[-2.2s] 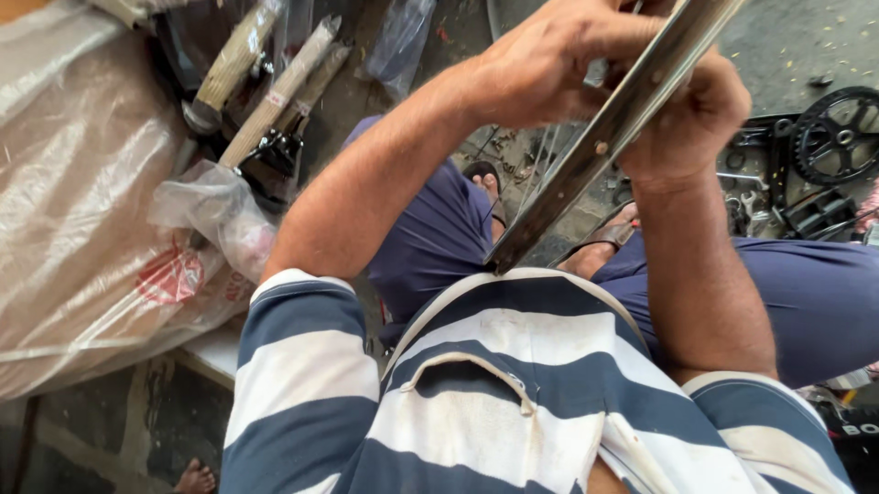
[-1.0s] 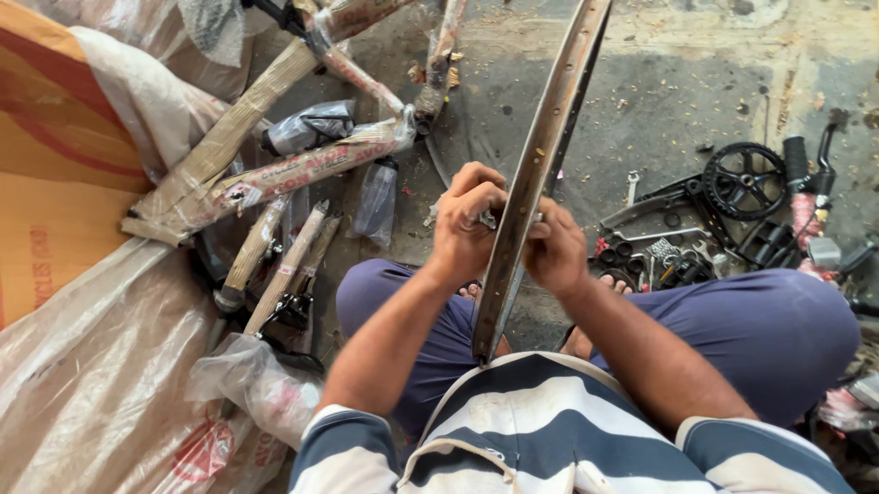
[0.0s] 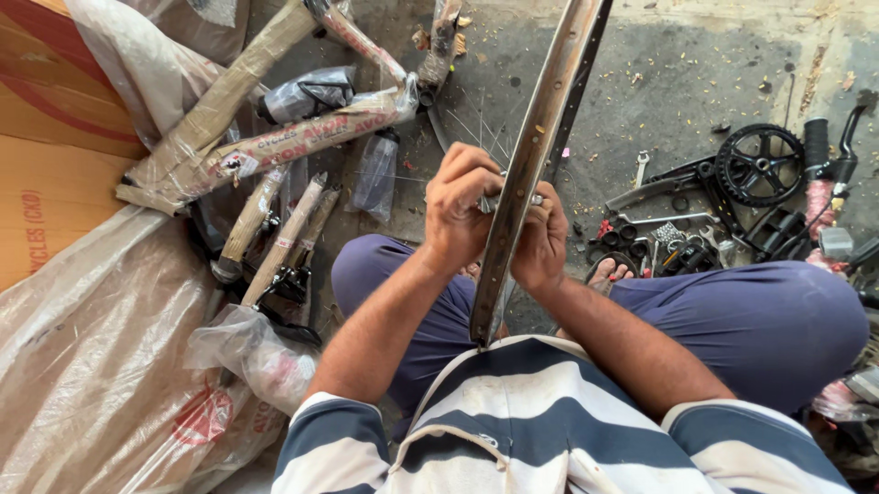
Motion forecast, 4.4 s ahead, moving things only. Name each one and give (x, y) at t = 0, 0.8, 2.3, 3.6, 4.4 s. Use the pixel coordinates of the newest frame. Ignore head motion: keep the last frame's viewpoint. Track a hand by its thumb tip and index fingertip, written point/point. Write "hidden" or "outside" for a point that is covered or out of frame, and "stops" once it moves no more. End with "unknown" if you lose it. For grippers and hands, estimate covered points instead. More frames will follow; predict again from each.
metal bicycle wheel with loose spokes: (536, 158) (540, 149) (543, 159) (534, 157) (522, 145)
small round metal spoke wrench: (537, 200) hidden (551, 178) (538, 159) (503, 166)
left hand: (527, 198)/(509, 186) (508, 188)/(505, 164) (533, 179)/(534, 164) (495, 175)/(509, 159) (479, 162)/(494, 143)
right hand: (530, 192)/(512, 187) (556, 178)/(538, 168) (562, 166)/(541, 158) (543, 163)/(545, 130) (509, 158)/(495, 135)

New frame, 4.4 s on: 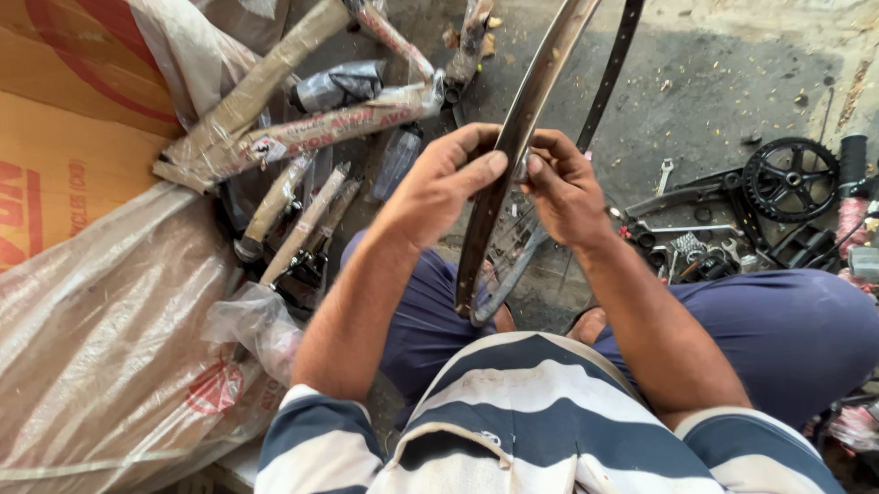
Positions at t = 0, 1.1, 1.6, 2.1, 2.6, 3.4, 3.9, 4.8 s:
metal bicycle wheel with loose spokes: (545, 144) (543, 151) (547, 151) (547, 151) (540, 150) (554, 159) (559, 171) (559, 227)
left hand: (502, 158)/(517, 141) (487, 163)/(499, 131) (497, 171)/(508, 135) (502, 209)/(525, 180) (514, 211)/(508, 188) (534, 213)/(529, 183) (556, 214)/(537, 190) (544, 230)/(548, 196)
right hand: (531, 157)/(519, 134) (508, 167)/(509, 151) (518, 166)/(505, 144) (511, 174)/(496, 160) (545, 186)/(509, 191) (555, 191)/(525, 194) (557, 199)/(531, 202) (544, 228)/(546, 203)

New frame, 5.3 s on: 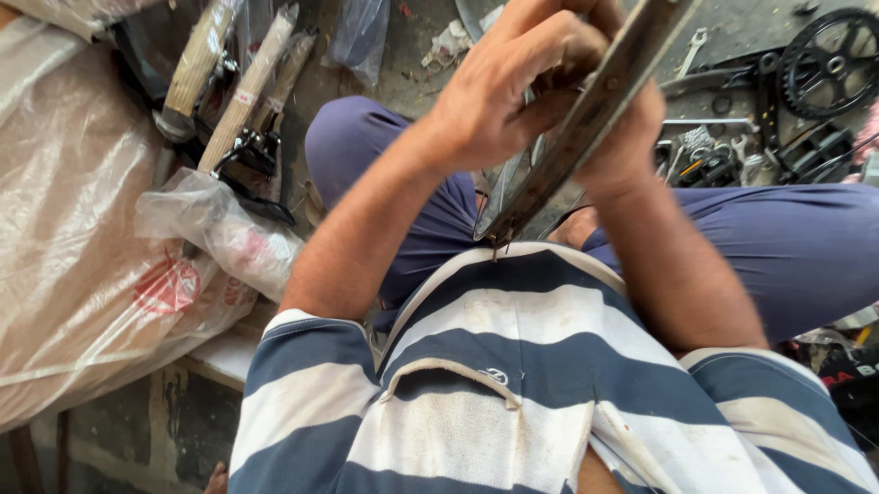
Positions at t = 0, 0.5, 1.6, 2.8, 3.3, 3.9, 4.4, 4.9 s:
metal bicycle wheel with loose spokes: (604, 99) (606, 27) outside outside outside outside outside outside
left hand: (585, 107)/(592, 60) (589, 88)/(598, 44) (579, 7)/outside outside outside outside (614, 1)/outside outside
right hand: (620, 53)/(576, 28) (597, 45)/(566, 46) outside outside outside outside outside outside

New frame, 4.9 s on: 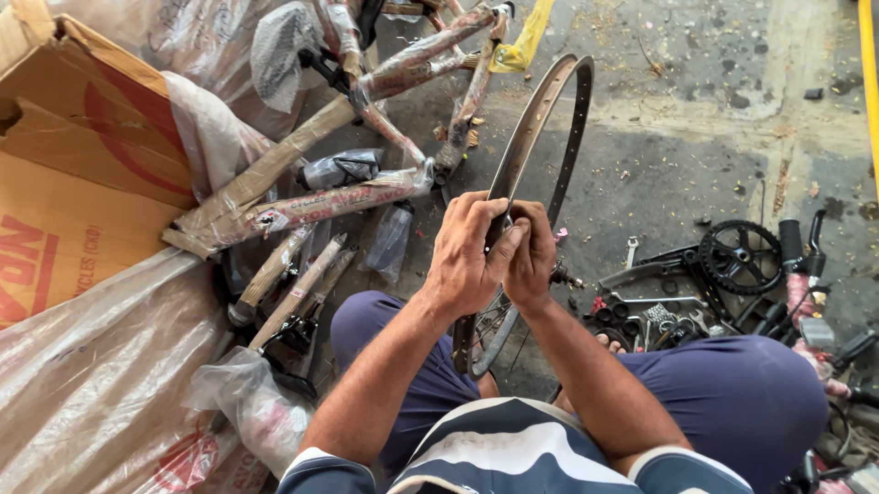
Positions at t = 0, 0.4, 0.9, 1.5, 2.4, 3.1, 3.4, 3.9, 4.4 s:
metal bicycle wheel with loose spokes: (525, 217) (532, 214) (540, 208) (537, 208) (542, 208) (544, 207) (563, 216) (557, 209) (551, 204)
left hand: (518, 230)/(504, 202) (518, 232)/(509, 202) (515, 230)/(513, 196) (519, 242)/(510, 196) (529, 238)/(520, 201) (514, 242)/(510, 186) (526, 262)/(524, 188) (535, 257)/(512, 190) (530, 240)/(516, 180)
right hand: (519, 207)/(501, 195) (523, 207)/(505, 190) (509, 190)/(489, 197) (516, 187)/(499, 185) (512, 191)/(493, 209) (515, 186)/(494, 186) (512, 199)/(503, 196) (519, 209)/(516, 184) (504, 225)/(514, 190)

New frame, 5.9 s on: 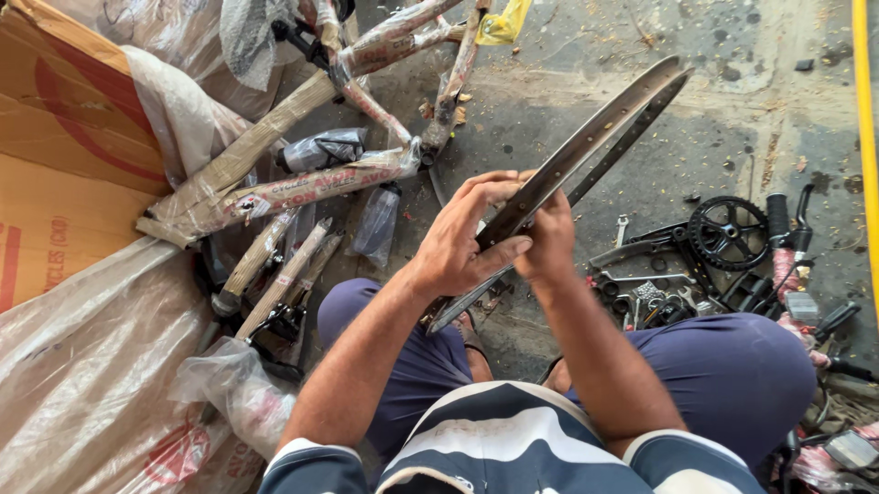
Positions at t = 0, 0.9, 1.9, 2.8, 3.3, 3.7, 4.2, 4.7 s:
metal bicycle wheel with loose spokes: (552, 195) (549, 191) (537, 193) (528, 208) stops
left hand: (529, 247)/(523, 190) (530, 232)/(521, 183) (513, 210)/(515, 175) (478, 230)/(488, 211) (497, 206)/(473, 210) (502, 210)/(473, 209) (492, 218)/(480, 209) (494, 214)/(486, 205)
right hand: (524, 176)/(521, 162) (537, 172)/(537, 160) (517, 166)/(505, 151) (494, 216)/(488, 216) (497, 220)/(493, 223) (494, 217)/(488, 225) (500, 218)/(495, 221) (498, 215)/(496, 218)

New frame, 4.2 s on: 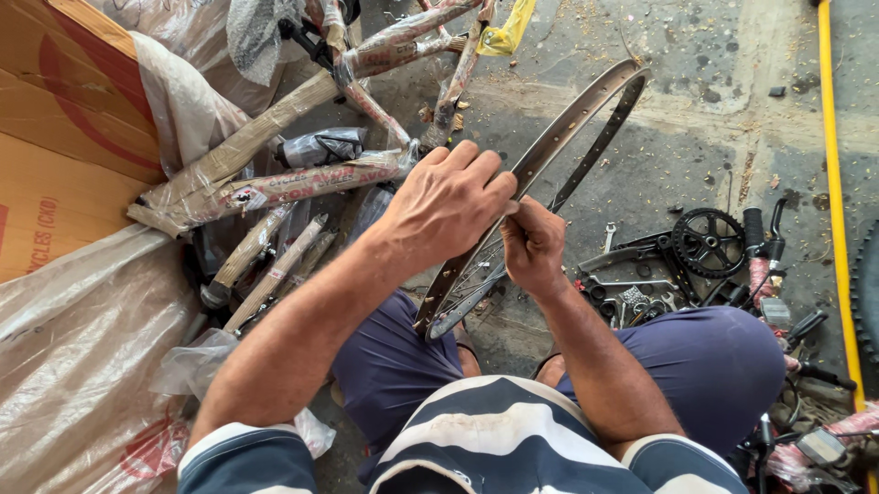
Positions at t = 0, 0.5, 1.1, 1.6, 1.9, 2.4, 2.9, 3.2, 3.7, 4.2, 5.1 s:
metal bicycle wheel with loose spokes: (530, 200) (529, 200) (532, 199) (536, 189) (532, 188) (526, 179) (523, 186) (520, 184) (516, 175) stops
small round metal spoke wrench: hidden hidden hidden hidden hidden hidden (532, 209) (542, 183) (524, 175) (511, 184) (483, 189)
left hand: (499, 206)/(488, 197) (501, 202)/(494, 194) (531, 170)/(534, 169) (527, 153)/(536, 164) (529, 147)/(535, 155) (519, 138)/(524, 140) (507, 155)/(516, 153) (501, 147)/(513, 141) (478, 150)/(487, 128) (481, 149)/(491, 124) (478, 158)/(490, 131)
right hand: (504, 210)/(499, 212) (502, 207)/(500, 209) (512, 202)/(506, 201) (509, 190)/(501, 184) (510, 180)/(504, 175) (497, 168)/(491, 162) (535, 153)/(530, 150) (538, 156)/(541, 152) (503, 179)/(523, 167) (486, 193)/(510, 180) (488, 175)/(478, 162)

